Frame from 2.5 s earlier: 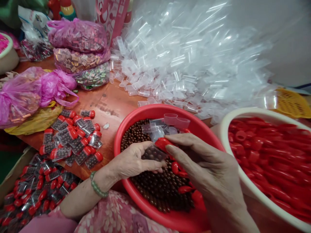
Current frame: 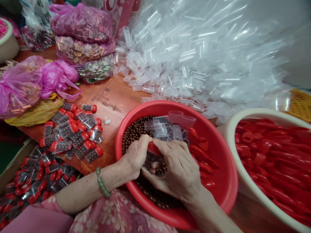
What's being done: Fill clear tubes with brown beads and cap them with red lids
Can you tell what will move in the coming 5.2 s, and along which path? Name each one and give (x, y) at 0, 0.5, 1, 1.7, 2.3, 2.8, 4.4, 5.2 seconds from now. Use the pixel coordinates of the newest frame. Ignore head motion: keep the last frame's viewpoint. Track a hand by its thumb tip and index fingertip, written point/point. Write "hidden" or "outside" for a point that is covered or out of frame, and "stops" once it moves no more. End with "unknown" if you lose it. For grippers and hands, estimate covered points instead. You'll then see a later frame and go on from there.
clear plastic tube: (151, 159) (106, 144) (45, 143) hidden hidden hidden hidden hidden
red lid: (154, 148) (117, 143) (53, 138) hidden hidden hidden hidden hidden
clear plastic tube: hidden hidden hidden hidden (162, 133) (156, 140) hidden (148, 142)
left hand: (148, 135)/(153, 149) (116, 132)/(123, 151) (43, 135)/(56, 135) (151, 124)/(155, 125) (159, 128)/(156, 128) (160, 136)/(160, 129) (157, 185)/(151, 154) (154, 149)/(159, 140)
right hand: (143, 159)/(149, 140) (162, 153)/(161, 135) unknown

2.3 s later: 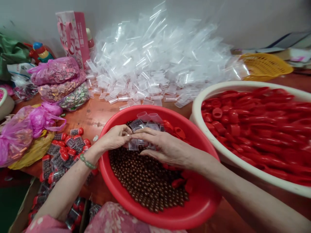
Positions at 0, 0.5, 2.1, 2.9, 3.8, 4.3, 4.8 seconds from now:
clear plastic tube: (136, 140) (130, 148) hidden (123, 153) (129, 161) stops
left hand: (133, 136)/(133, 136) (132, 145)/(132, 137) (139, 192)/(131, 163) (128, 158)/(132, 148) (137, 167)/(138, 167) (137, 166)/(139, 166) (136, 163)/(139, 159)
right hand: (142, 150)/(128, 139) (131, 148)/(126, 141) (120, 160)/(120, 161) (126, 171)/(125, 168) (130, 163)/(132, 162) (132, 162)/(135, 159) (135, 162)/(145, 162)

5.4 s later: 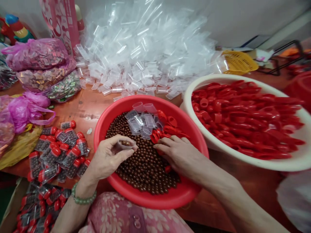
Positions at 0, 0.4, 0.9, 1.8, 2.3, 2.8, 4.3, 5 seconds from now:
red lid: hidden hidden (160, 142) (141, 143) (145, 144) (142, 134) (137, 128) (125, 137)
left hand: (136, 152)/(136, 147) (136, 158)/(136, 141) (128, 157)/(135, 139) (135, 156)/(141, 154) (138, 158)/(139, 153) (139, 149)/(133, 144) (135, 144)/(133, 140) (136, 149)/(136, 144)
right hand: (163, 153)/(155, 150) (164, 153)/(152, 147) (155, 142)/(153, 144) (132, 154)/(141, 153) (131, 156)/(142, 157) (138, 116)/(133, 120) (139, 128)/(136, 124) (129, 139)/(124, 137)

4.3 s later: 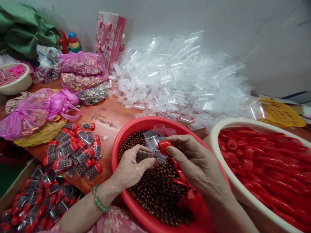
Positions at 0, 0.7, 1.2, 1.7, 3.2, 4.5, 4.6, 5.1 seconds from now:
clear plastic tube: (145, 156) (145, 158) (148, 162) (143, 159) hidden hidden hidden hidden
red lid: (164, 146) (149, 151) (151, 156) (146, 152) hidden hidden hidden hidden
left hand: (158, 161)/(155, 156) (156, 166)/(156, 161) (156, 169)/(161, 163) (164, 168)/(155, 165) (88, 138)/(82, 134) (128, 153)/(135, 147) (127, 152)/(134, 147) (142, 168)/(140, 147)
right hand: (167, 146)/(164, 141) (153, 154)/(148, 150) (154, 159)/(149, 156) (141, 168)/(141, 144) (153, 148)/(150, 140) unknown

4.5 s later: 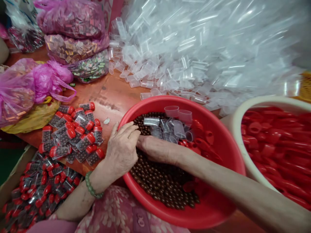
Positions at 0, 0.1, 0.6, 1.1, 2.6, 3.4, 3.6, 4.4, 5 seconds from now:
clear plastic tube: hidden hidden (150, 151) (156, 151) (154, 149) (160, 163) (163, 166) (160, 162) (162, 162)
left hand: (133, 139)/(141, 133) (132, 139)/(141, 132) (152, 158)/(149, 133) (164, 161)/(168, 154) (156, 170)/(163, 140) (174, 176)/(168, 172) (175, 178)/(168, 175) (173, 170)/(168, 169) (177, 172)/(170, 172)

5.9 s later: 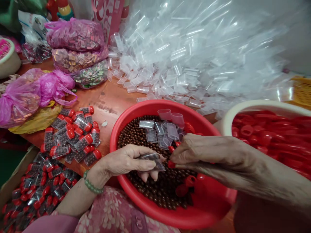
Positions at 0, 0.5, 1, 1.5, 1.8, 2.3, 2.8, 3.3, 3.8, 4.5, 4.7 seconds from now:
clear plastic tube: (152, 162) (151, 162) (150, 161) (145, 153) (144, 151) (140, 148) (133, 143) (141, 146) (141, 149) (143, 152) (144, 154)
red lid: (171, 164) (161, 152) (177, 172) (170, 133) (165, 145) (161, 141) (153, 146) (148, 137) (144, 140) (144, 143) (145, 145)
left hand: (164, 166)/(166, 168) (161, 165)/(158, 171) (158, 163)/(168, 164) (164, 165)/(158, 156) (167, 158)/(151, 151) (162, 158)/(151, 153) (152, 147)/(144, 145) (165, 157)/(161, 150) (166, 159)/(155, 155) (153, 159)/(151, 159) (152, 162)/(150, 162)
right hand: (183, 165)/(176, 170) (170, 155)/(163, 158) (185, 172)/(182, 180) (170, 130)/(160, 126) (169, 125)/(165, 125) (162, 133)/(159, 120) (158, 151)/(149, 137) (149, 142)/(146, 135) (147, 144)/(141, 138) (147, 148)/(142, 140) (147, 148)/(142, 143)

